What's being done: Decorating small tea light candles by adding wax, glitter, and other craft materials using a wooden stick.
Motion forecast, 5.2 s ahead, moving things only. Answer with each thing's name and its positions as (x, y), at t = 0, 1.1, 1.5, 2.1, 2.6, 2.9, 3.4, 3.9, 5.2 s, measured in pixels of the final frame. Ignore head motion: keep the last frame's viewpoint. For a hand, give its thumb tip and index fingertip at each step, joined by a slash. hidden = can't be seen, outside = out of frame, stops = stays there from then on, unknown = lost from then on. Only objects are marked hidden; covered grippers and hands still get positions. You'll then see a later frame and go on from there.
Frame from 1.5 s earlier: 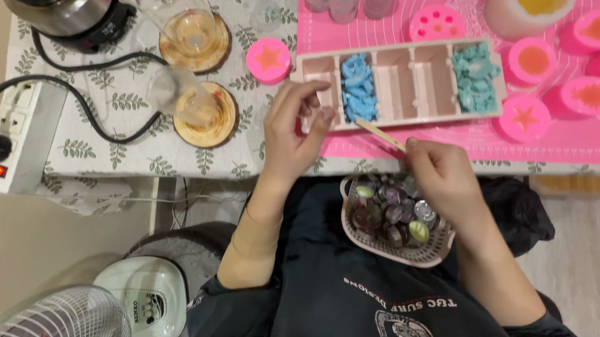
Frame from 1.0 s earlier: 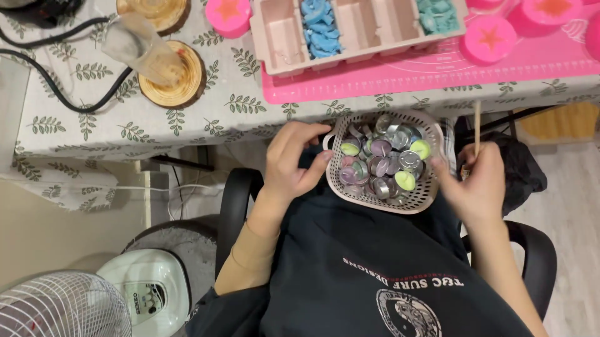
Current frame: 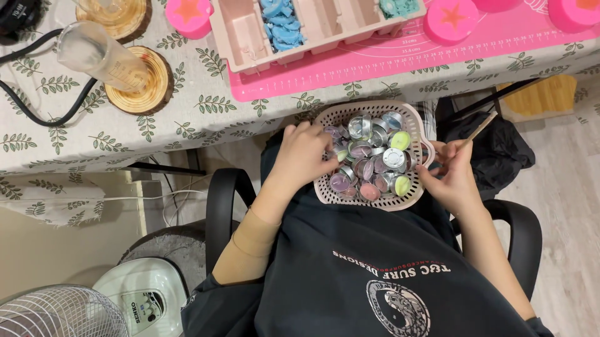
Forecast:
wooden craft stick: (476, 133) (472, 135) (475, 137) (470, 130) (423, 74) (389, 48) stops
yellow-green tea light: (340, 154) (294, 76) stops
yellow-green tea light: (400, 140) (398, 138) (382, 137) (352, 135) (261, 91) (260, 85) stops
yellow-green tea light: (402, 185) (402, 185) (402, 185) (402, 185) (402, 185) (402, 185) (393, 161) (381, 130) (322, 80)
left hand: (333, 162)/(326, 152) (402, 152)/(406, 127) (398, 138)/(402, 134) (352, 149)/(350, 122) (273, 105)/(247, 81) (273, 108)/(247, 84) (350, 149)/(346, 126) (346, 149)/(343, 130) (338, 141)/(334, 116)
right hand: (419, 167)/(446, 151) (414, 166)/(442, 153) (415, 170)/(442, 156) (417, 162)/(442, 142) (419, 78)/(415, 72) (423, 66)/(416, 46) (394, 190)/(412, 171) (389, 147)/(390, 135) (405, 154)/(399, 145)

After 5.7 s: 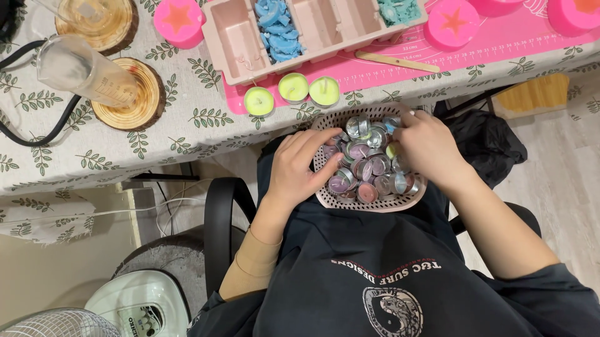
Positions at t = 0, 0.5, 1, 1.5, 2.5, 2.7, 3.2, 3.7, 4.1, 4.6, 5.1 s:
yellow-green tea light: (393, 150) (390, 150) (387, 151) (382, 152) (215, 107) (218, 108) (218, 108) (218, 108) (218, 108) hidden hidden
yellow-green tea light: hidden hidden hidden hidden hidden hidden (360, 138) (352, 80) (339, 81) (203, 113) (207, 113)
left hand: (340, 157)/(337, 132) (341, 157)/(340, 134) (344, 161)/(344, 138) (365, 180)/(361, 135) (236, 110)/(198, 90) (248, 120)/(189, 96) (330, 152)/(316, 124) (329, 154)/(320, 131) (304, 144)/(292, 125) (189, 138)/(163, 121) (230, 134)/(195, 117)
right hand: (399, 148)/(399, 140) (398, 166)/(385, 144) (394, 162)/(387, 145) (391, 177)/(378, 162) (380, 139)/(381, 132) (372, 141)/(367, 133) (377, 151)/(376, 142) (366, 94)/(367, 87) (363, 95)/(361, 90) (236, 120)/(221, 111) (306, 123)/(309, 76)

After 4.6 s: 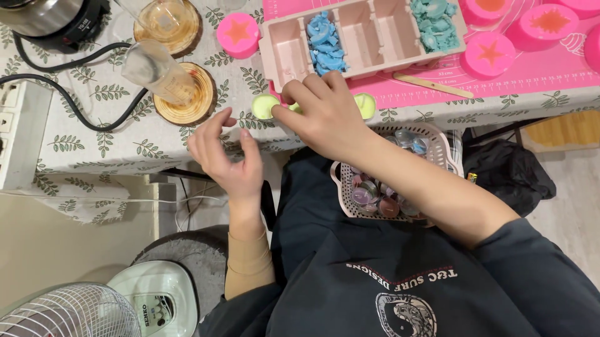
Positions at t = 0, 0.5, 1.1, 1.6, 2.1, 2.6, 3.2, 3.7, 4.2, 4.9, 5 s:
yellow-green tea light: (336, 100) (336, 100) (336, 100) (336, 100) (327, 106) (333, 108) (291, 110) (284, 112) (289, 97) stops
yellow-green tea light: (363, 106) (363, 110) (309, 116) (310, 113) (298, 103) stops
yellow-green tea light: (265, 107) (267, 108) (269, 109) (267, 109) (267, 109) (269, 108) (266, 111) (265, 111) (271, 95) stops
left hand: (244, 129)/(227, 110) (280, 131)/(254, 110) (294, 132)/(260, 109) (296, 134)/(262, 109) (299, 134)/(270, 112) (296, 133)/(266, 112) (294, 133)/(259, 108) (294, 135)/(262, 109) (336, 165)/(320, 155) (386, 196)/(391, 165) (385, 191)/(392, 166)
right hand: (290, 118)/(279, 108) (352, 128)/(363, 86) (310, 137)/(315, 101) (316, 132)/(328, 99) (318, 126)/(323, 112) (332, 126)/(346, 101) (292, 127)/(302, 98) (292, 132)/(299, 98) (444, 134)/(455, 119) (417, 202)/(422, 188) (424, 190)/(430, 181)

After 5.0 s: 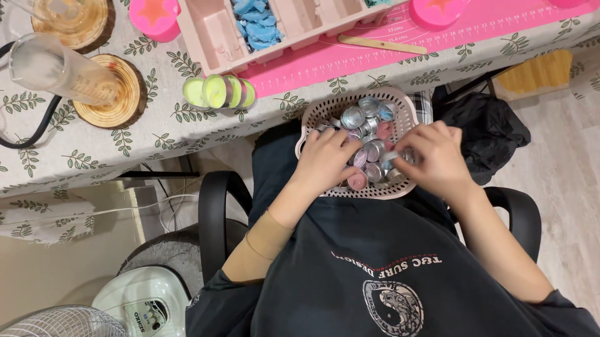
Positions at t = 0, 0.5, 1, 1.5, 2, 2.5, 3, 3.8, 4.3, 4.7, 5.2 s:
yellow-green tea light: hidden hidden hidden hidden (333, 141) (286, 112) (143, 106) (160, 103) stops
left hand: (354, 172)/(358, 145) (328, 141)/(323, 119) (348, 146)/(346, 125) (350, 152)/(342, 131) (331, 157)/(327, 153) (284, 135)/(284, 129) (163, 123)/(150, 119) (352, 155)/(356, 131) (352, 146)/(358, 129) (350, 133)/(360, 123) (345, 146)/(342, 147)
right hand: (394, 165)/(398, 155) (399, 140)/(387, 121) (371, 153)/(368, 135) (387, 147)/(391, 127) (403, 143)/(407, 133) (392, 152)/(392, 140) (394, 154)/(392, 141) (402, 145)/(403, 135) stops

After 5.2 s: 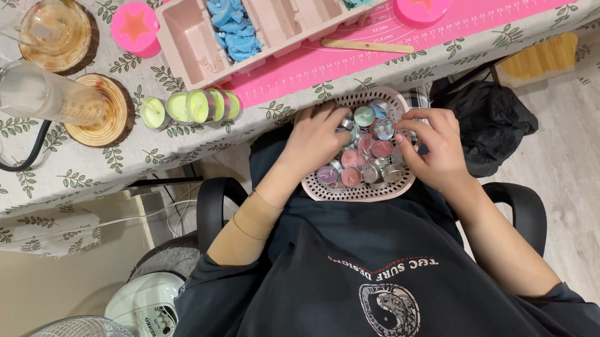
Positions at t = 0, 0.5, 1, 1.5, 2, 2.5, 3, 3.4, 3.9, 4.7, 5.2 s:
yellow-green tea light: hidden (347, 136) (305, 149) (131, 118) (143, 116) (141, 111) stops
left hand: (341, 141)/(338, 143) (340, 145)/(337, 144) (288, 173)/(295, 163) (135, 141)/(127, 139) (150, 140)/(135, 130) (347, 157)/(349, 140) (339, 130)/(341, 121) (326, 141)/(332, 134) (323, 146)/(319, 144) (356, 158)/(363, 145) (368, 175)/(369, 158)
right hand: (399, 138)/(398, 127) (400, 139)/(398, 129) (395, 143)/(394, 133) (392, 140)/(391, 133) (392, 140)/(388, 130) (393, 143)/(390, 133) (390, 148)/(389, 135) (389, 147)/(389, 136) (389, 148)/(389, 137) (408, 131)/(407, 122) (409, 130)/(408, 122)

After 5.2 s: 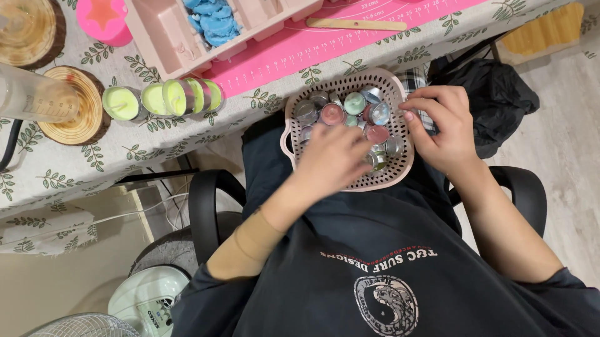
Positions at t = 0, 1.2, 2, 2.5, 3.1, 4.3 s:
yellow-green tea light: hidden hidden (353, 159) (315, 141) (190, 160) (119, 153)
yellow-green tea light: hidden (362, 172) (362, 172) (362, 172) (354, 166) (11, 162)
mint green tea light: hidden (379, 152) (377, 134) (350, 123) hidden hidden
left hand: (366, 164)/(366, 147) (371, 150)/(381, 138) (359, 169)/(359, 137) (323, 163)/(322, 124) (223, 176)/(178, 141) (147, 157)/(91, 148)
right hand: (406, 114)/(405, 106) (409, 115)/(406, 108) (374, 155)/(374, 115) (361, 142)/(362, 97) (371, 172)/(375, 162) (127, 133)/(118, 127)

